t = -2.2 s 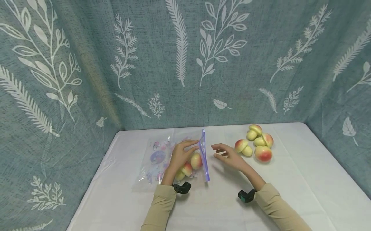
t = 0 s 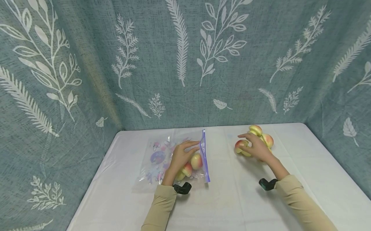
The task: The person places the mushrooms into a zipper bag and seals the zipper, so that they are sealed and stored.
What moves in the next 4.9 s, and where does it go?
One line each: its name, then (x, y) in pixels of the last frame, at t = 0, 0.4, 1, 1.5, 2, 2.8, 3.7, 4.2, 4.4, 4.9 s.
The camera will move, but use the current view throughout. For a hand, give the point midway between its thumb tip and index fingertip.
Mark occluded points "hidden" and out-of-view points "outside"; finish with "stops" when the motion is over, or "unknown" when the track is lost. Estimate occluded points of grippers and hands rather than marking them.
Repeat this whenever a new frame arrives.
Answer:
yellow and red toy mushroom: (242, 148) (242, 148) (243, 149) (242, 147) (238, 147) (231, 148) (223, 150) (219, 151) (217, 151) (213, 153)
right hand: (230, 141) (233, 142) (233, 144) (232, 142) (228, 142) (222, 143) (215, 144) (211, 145) (210, 146) (207, 147)

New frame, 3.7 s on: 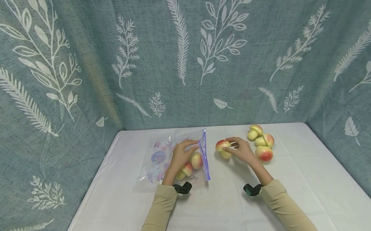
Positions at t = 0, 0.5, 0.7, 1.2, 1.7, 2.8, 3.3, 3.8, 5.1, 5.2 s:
yellow and red toy mushroom: (224, 148) (219, 149) (218, 150) (213, 151) (210, 154) (205, 156) (205, 157) (204, 159) (197, 160) (196, 160)
right hand: (216, 143) (212, 144) (211, 144) (207, 146) (204, 148) (201, 151) (203, 151) (204, 152) (200, 154) (200, 154)

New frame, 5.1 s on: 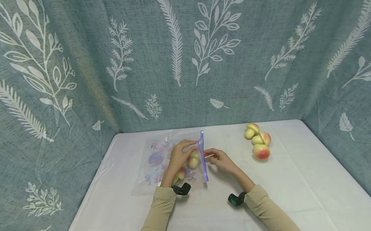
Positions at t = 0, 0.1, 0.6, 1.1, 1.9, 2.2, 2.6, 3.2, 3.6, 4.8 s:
right hand: (198, 153) (198, 153) (198, 154) (204, 152) (215, 149) (219, 147) (226, 144) (236, 142) (243, 142) (252, 148)

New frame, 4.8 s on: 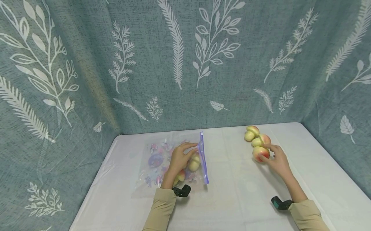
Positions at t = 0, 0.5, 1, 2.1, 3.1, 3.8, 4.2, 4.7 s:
yellow and red toy mushroom: (261, 154) (261, 154) (260, 153) (250, 149) (238, 149) (229, 150) (225, 151) (221, 152)
right hand: (252, 149) (252, 149) (251, 148) (241, 145) (229, 146) (221, 147) (217, 148) (213, 149)

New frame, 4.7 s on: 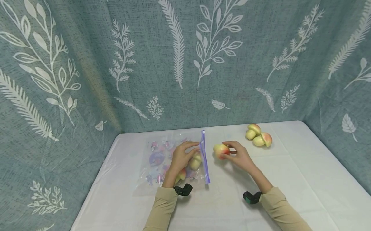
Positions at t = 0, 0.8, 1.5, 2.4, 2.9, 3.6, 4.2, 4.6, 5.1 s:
yellow and red toy mushroom: (221, 151) (213, 154) (210, 155) (207, 159) (205, 159) (203, 156) (201, 157) stops
right hand: (214, 148) (207, 151) (204, 151) (202, 154) (203, 155) (203, 150) (202, 150) stops

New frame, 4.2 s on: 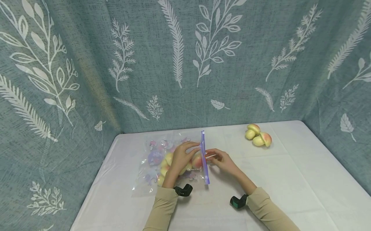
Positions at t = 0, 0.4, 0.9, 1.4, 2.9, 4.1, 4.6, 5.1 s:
right hand: (200, 154) (199, 155) (199, 156) (201, 155) (218, 146) (229, 142) (236, 137) (243, 134)

